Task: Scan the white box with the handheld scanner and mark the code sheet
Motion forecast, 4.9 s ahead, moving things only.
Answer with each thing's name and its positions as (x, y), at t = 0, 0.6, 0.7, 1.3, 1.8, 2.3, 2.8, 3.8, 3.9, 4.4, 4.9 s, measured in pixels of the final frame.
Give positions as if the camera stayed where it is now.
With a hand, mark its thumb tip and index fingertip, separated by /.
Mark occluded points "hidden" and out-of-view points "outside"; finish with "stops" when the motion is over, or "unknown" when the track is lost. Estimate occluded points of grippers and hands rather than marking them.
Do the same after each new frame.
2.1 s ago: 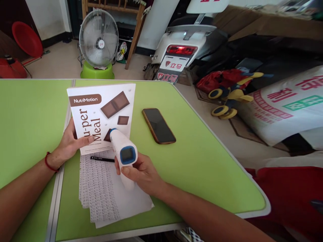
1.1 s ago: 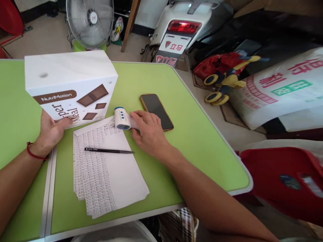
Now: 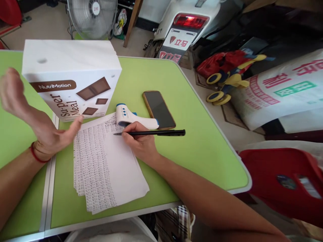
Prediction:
white and blue handheld scanner: (132, 119) (132, 119) (132, 119) (132, 119) (132, 119) (132, 119) (132, 119) (132, 119) (132, 119) (129, 117) (126, 124)
black pen: (150, 133) (144, 137) (142, 137) (142, 143) (143, 140) (145, 140) (146, 139) (100, 160) stops
left hand: (83, 117)/(31, 82) (105, 155)/(109, 142) (105, 155)/(109, 142) (104, 154)/(108, 142) (104, 154)/(108, 142) (104, 155)/(107, 143) (104, 154)/(108, 142) (74, 121)/(56, 112) (72, 118)/(47, 106) (80, 113)/(65, 97) (76, 112)/(67, 99)
right hand: (124, 134)/(125, 134) (119, 134)/(120, 136) (118, 135)/(119, 137) (119, 139)/(121, 142) (119, 137)/(122, 141) (121, 137)/(124, 140) (121, 137)/(125, 141) (118, 147)/(110, 146) (119, 145)/(111, 141) (132, 125)/(129, 112) unknown

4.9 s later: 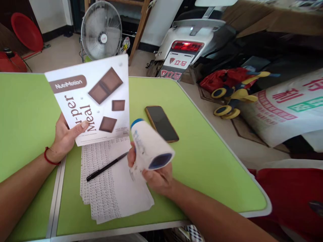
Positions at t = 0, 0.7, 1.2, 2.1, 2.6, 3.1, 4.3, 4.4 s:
white NutriMotion box: (92, 99) (105, 112) (105, 112) (91, 100) (94, 100) stops
white and blue handheld scanner: (132, 136) (126, 154) (126, 154) (123, 143) (128, 134) stops
black pen: (107, 166) (107, 166) (107, 166) (107, 166) (107, 166) (107, 168) (144, 161) (145, 161)
left hand: (89, 122)/(81, 111) (99, 130)/(88, 116) (99, 129)/(89, 115) (90, 121)/(76, 109) (89, 124)/(82, 106) (96, 142)/(96, 137) (107, 163)/(109, 150) (108, 164)/(109, 150)

